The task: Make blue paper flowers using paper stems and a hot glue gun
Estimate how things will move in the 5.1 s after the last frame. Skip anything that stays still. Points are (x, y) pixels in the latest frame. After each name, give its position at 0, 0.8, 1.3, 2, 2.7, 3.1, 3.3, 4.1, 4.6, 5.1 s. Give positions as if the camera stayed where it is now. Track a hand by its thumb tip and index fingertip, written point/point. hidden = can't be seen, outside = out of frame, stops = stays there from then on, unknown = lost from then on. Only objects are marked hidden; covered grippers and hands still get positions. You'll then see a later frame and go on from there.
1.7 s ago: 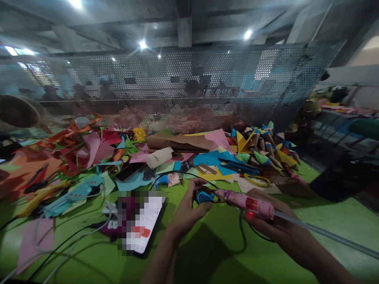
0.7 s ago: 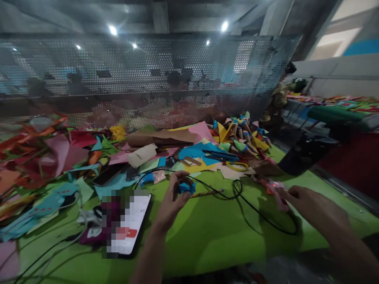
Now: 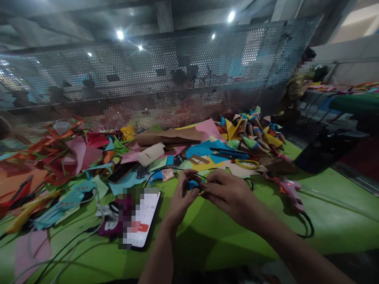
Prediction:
blue paper flower: (194, 185) (195, 186) (197, 186) (198, 188) (196, 186) (196, 186) (198, 188) (205, 191) (208, 191) (209, 192)
left hand: (199, 187)/(196, 174) (201, 190)/(198, 175) (205, 193)/(199, 175) (206, 193)/(200, 176) (197, 190)/(196, 174) (202, 191)/(197, 173) (207, 193)/(198, 174) (216, 201)/(205, 182) (216, 201)/(204, 181) (218, 203)/(206, 181)
right hand: (206, 191)/(200, 192) (204, 189)/(207, 196) (209, 190)/(204, 193) (210, 187)/(203, 188) (211, 184)/(203, 182) (210, 186)/(203, 184) (210, 189)/(206, 189) (210, 181)/(208, 185) (214, 179)/(211, 182) (215, 178)/(212, 182)

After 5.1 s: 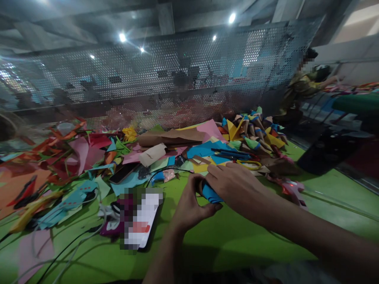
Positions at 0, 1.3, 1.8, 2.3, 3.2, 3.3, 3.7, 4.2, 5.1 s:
left hand: (220, 204)/(207, 182) (218, 201)/(207, 185) (218, 200)/(207, 185) (218, 200)/(205, 178) (220, 203)/(204, 174) (220, 203)/(204, 174) (218, 200)/(203, 175) (216, 197)/(200, 173) (218, 201)/(202, 174)
right hand: (216, 178)/(213, 183) (211, 177)/(207, 176) (210, 178)/(208, 178) (208, 178)/(207, 178) (206, 178)/(205, 178) (206, 178)/(205, 178) (204, 179)/(203, 178) (206, 171)/(201, 171) (203, 177)/(203, 179)

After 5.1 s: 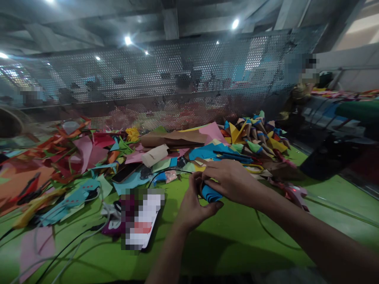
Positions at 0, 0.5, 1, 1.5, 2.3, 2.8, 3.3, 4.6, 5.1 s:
blue paper flower: (210, 192) (209, 192) (209, 191) (200, 184) (206, 181) (207, 181) (206, 183) (201, 182) (198, 182)
left hand: (221, 203)/(205, 176) (220, 200)/(205, 176) (219, 199)/(205, 175) (214, 191)/(200, 173) (210, 188)/(205, 176) (214, 191)/(206, 174) (210, 190)/(206, 176) (205, 186)/(202, 176) (200, 183)/(199, 175)
right hand: (206, 179)/(206, 181) (206, 179)/(204, 180) (206, 177)/(207, 178) (213, 175)/(211, 175) (211, 185)/(208, 177) (212, 183)/(212, 181) (208, 190)/(206, 185) (204, 190)/(203, 184) (216, 187)/(207, 181)

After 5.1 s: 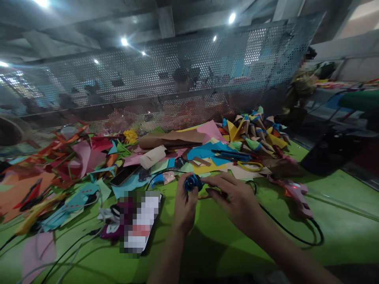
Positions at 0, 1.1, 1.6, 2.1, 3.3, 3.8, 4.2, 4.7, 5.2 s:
pink hot glue gun: (297, 192) (297, 192) (297, 194) (286, 186) (231, 187) stops
right hand: (211, 188)/(202, 182) (251, 182)/(246, 178) (292, 198)/(303, 204) (287, 191)/(278, 182) (230, 198)/(220, 184) (231, 198)/(223, 190) (230, 197)/(222, 191) (231, 197)/(225, 195) (230, 197)/(223, 193)

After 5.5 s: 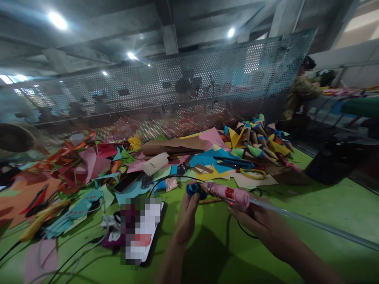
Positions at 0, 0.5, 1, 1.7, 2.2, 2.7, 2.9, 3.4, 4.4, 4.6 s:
pink hot glue gun: (231, 194) (231, 194) (232, 194) (230, 193) (232, 193) (309, 184) (316, 194) (306, 204) stops
left hand: (198, 190)/(199, 183) (198, 190)/(199, 183) (199, 190)/(199, 183) (198, 190)/(199, 183) (199, 191)/(199, 183) (193, 189)/(193, 184) (193, 190)/(194, 183) (197, 192)/(199, 184) (203, 195)/(202, 188) (206, 196)/(202, 188)
right hand: (230, 206)/(223, 204) (231, 206)/(224, 198) (231, 204)/(225, 199) (230, 206)/(220, 191) (231, 206)/(223, 198) (297, 192)/(295, 198) (304, 197)/(304, 199) (297, 195)/(296, 196) (217, 197)/(210, 196) (215, 196)/(211, 196)

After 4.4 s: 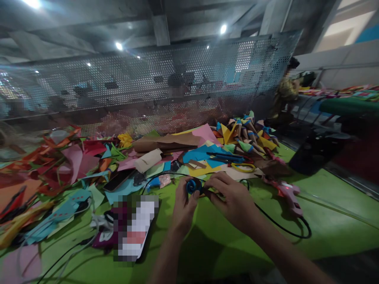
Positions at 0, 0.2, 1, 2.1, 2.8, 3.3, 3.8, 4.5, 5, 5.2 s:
blue paper flower: (194, 186) (195, 187) (197, 188) (199, 190) (200, 193) (201, 195) (198, 192) stops
right hand: (210, 190)/(204, 190) (208, 190)/(205, 190) (208, 190)/(206, 192) (208, 188)/(203, 187) (206, 185)/(204, 184) (206, 184)/(201, 183) (202, 184)/(199, 182) (208, 189)/(201, 189) (208, 189)/(199, 191) (210, 187)/(200, 191)

